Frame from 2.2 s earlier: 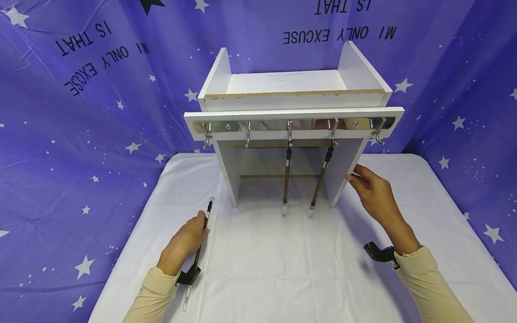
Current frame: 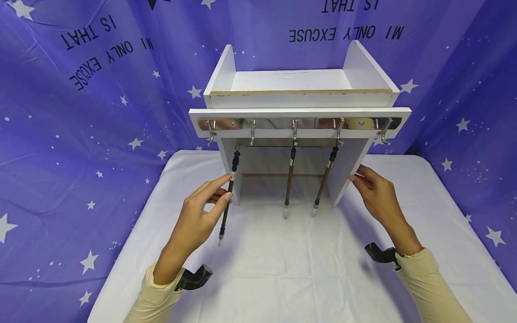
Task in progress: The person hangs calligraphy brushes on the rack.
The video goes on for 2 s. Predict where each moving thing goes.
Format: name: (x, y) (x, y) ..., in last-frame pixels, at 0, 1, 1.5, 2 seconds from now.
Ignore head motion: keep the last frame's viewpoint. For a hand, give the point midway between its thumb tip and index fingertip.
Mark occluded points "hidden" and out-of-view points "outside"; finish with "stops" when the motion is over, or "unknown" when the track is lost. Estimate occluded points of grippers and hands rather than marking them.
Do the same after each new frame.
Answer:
brown calligraphy brush with black ends: (229, 197) (244, 195) stops
left hand: (230, 186) (246, 181) stops

